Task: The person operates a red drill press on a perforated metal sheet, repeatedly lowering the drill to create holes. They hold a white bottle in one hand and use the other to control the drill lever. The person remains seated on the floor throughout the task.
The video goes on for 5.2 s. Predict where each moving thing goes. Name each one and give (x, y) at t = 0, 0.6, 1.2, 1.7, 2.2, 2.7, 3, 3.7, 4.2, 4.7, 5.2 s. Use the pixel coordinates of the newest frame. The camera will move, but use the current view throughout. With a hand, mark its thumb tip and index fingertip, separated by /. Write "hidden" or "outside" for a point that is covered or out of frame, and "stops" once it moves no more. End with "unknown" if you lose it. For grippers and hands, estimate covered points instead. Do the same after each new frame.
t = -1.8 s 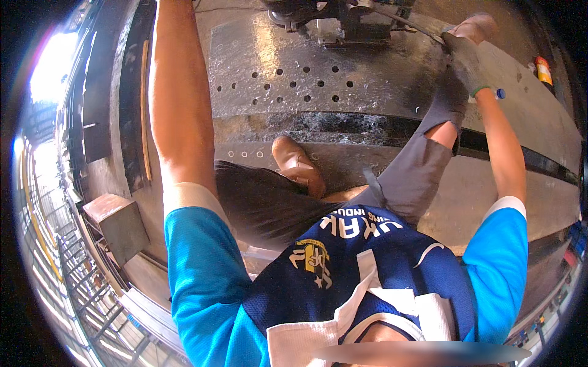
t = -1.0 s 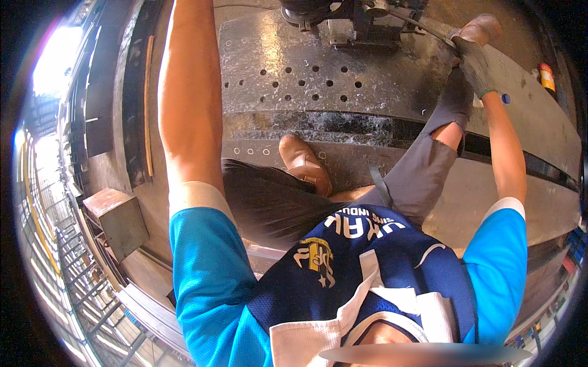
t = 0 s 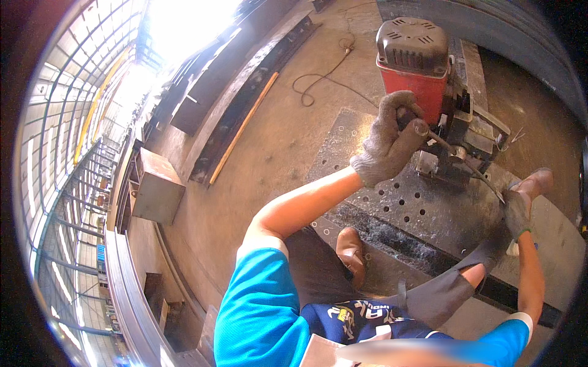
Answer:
white plastic bottle with blue cap: (511, 250) (511, 250) (511, 250) (511, 250) (511, 250) (517, 253) (518, 275) (355, 158) (350, 155) (357, 162) (361, 163)
long metal drill press feed lever: (458, 154) (458, 153) (459, 155) (459, 154) (463, 157) (463, 157) (463, 157) (430, 113) (533, 190) (538, 186) (531, 185)
left hand: (411, 119)/(408, 104) (407, 112)/(408, 108) (405, 110)/(402, 105) (384, 114)/(377, 106) (344, 191)/(339, 178) (352, 197)/(347, 182) (378, 209)/(380, 183) (360, 182)/(351, 153) (340, 176)/(342, 153) (344, 179)/(349, 162) (350, 169)/(354, 145)
right hand: (508, 194)/(506, 200) (493, 141)/(494, 145) (547, 204)/(546, 201) (530, 253)/(524, 253) (541, 268)/(546, 253) (535, 246)/(535, 247) (557, 256)/(555, 257) (406, 156)/(377, 121) (360, 114)/(348, 116) (363, 122)/(358, 121) (354, 125)/(362, 126)

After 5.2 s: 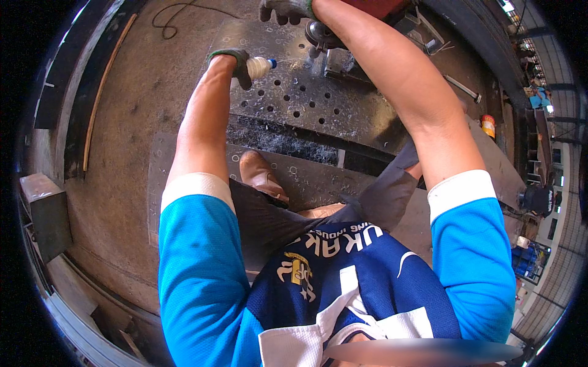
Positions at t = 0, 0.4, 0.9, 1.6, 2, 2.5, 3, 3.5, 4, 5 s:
long metal drill press feed lever: (455, 83) (451, 81) (449, 78) (452, 79) (452, 80) (446, 76) stops
left hand: (246, 76)/(246, 50) (247, 87)/(248, 67) (250, 84)/(249, 62) (244, 89)/(247, 67) stops
right hand: (268, 14)/(273, 18) (266, 14)/(271, 18) (266, 18)/(266, 20) (267, 21)/(267, 21) (269, 17)/(268, 17) (268, 18)/(265, 18) (269, 23)/(259, 19) (266, 23)/(261, 21) (267, 21)/(264, 21) (268, 26)/(260, 23)

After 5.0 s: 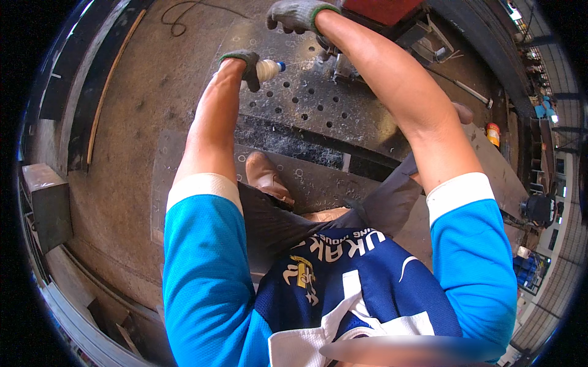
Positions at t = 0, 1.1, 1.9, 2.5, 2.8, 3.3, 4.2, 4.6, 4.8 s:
white plastic bottle with blue cap: (266, 71) (267, 73) (261, 77) (269, 78) (271, 77) (272, 75) (272, 76) (281, 74) (284, 90)
long metal drill press feed lever: (450, 81) (446, 80) (393, 58) (440, 73) stops
left hand: (252, 91)/(255, 69) (254, 93)/(256, 71) (254, 99)/(253, 70) (257, 97)/(258, 79) (259, 96)/(260, 77) (260, 97)/(262, 77) (261, 96)/(259, 79) (282, 90)/(279, 72) (289, 103)/(283, 90)
right hand: (279, 28)/(271, 25) (279, 29)/(272, 28) (259, 30)/(261, 28) (274, 30)/(275, 30) (278, 26)/(273, 28) (281, 32)/(275, 30) (272, 33)/(277, 32) (272, 35)/(271, 34) (278, 36)/(271, 34)

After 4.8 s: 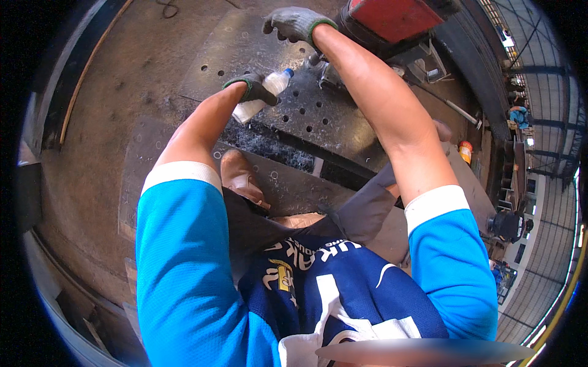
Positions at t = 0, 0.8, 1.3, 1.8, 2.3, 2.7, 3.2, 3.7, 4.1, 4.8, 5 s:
long metal drill press feed lever: (435, 95) (433, 92) (433, 90) (435, 91) (433, 90) (433, 90) (430, 89) (420, 82) (416, 80) (403, 73) (403, 73)
left hand: (273, 104)/(267, 90) (261, 109)/(256, 93) (265, 104)/(260, 85) (258, 109)/(253, 93) stops
right hand: (275, 32)/(267, 28) (280, 32)/(264, 31) (281, 35)/(268, 29) (278, 32)/(263, 29) (274, 34)/(261, 31) (275, 34)/(262, 31) (277, 38)/(266, 34) (278, 49)/(271, 38) (279, 38)/(272, 36) (272, 35)/(264, 35) (272, 35)/(264, 37)

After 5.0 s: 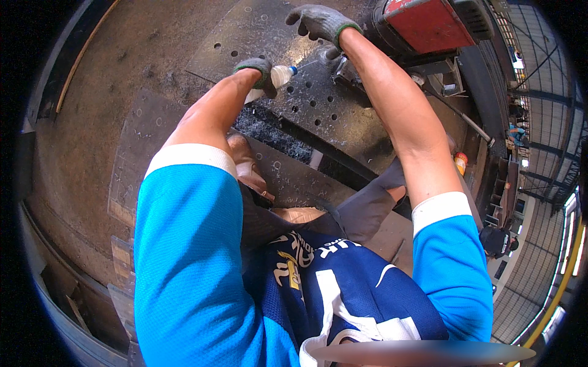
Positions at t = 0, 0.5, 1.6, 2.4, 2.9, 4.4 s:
white plastic bottle with blue cap: (277, 78) (279, 78) (280, 78) (280, 78) (281, 78) (277, 90)
left hand: (271, 96)/(266, 76) (270, 95)/(265, 78) (269, 94)/(267, 75) (271, 95)/(267, 79) (273, 95)/(270, 76) (291, 99)/(286, 76)
right hand: (298, 23)/(288, 23) (298, 25)/(288, 24) (296, 23)/(288, 25) (295, 25)/(286, 27) (295, 27)/(287, 28) (281, 28)/(282, 26)

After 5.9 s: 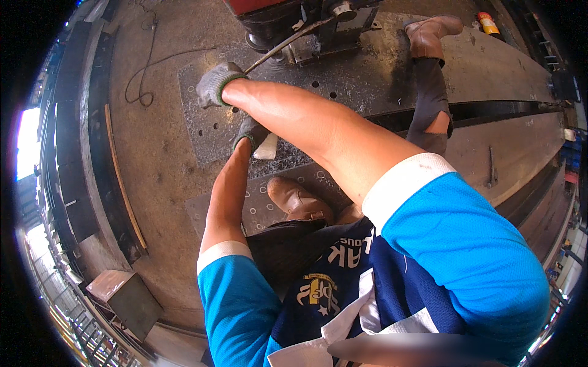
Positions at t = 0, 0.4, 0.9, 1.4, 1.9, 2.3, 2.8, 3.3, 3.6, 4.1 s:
white plastic bottle with blue cap: (266, 146) (265, 148) (267, 145) (265, 146) (215, 172) (194, 250) (202, 249) stops
long metal drill press feed lever: (342, 12) (342, 11) (344, 12) (344, 12) hidden hidden hidden (350, 9) (339, 16) (329, 21)
flat metal strip: hidden hidden hidden hidden (240, 224) (240, 224) (246, 224) (234, 203) (250, 127) (276, 119)
left hand: (274, 116)/(250, 105) (275, 118)/(253, 107) (279, 121)/(261, 109) (280, 123)/(263, 111) (232, 147)/(213, 143) (208, 218)/(195, 229) (254, 241)/(242, 244) (259, 218)/(250, 215) (253, 143)/(248, 140) (258, 134)/(256, 129)
right hand: (203, 103)/(208, 93) (205, 102)/(209, 94) (207, 101)/(211, 94) (208, 102)/(212, 94) (219, 87)/(219, 83) (222, 78)/(221, 79) (223, 77)/(220, 78) (220, 90)/(221, 86) (208, 105)/(193, 99) (314, 153)/(300, 134)

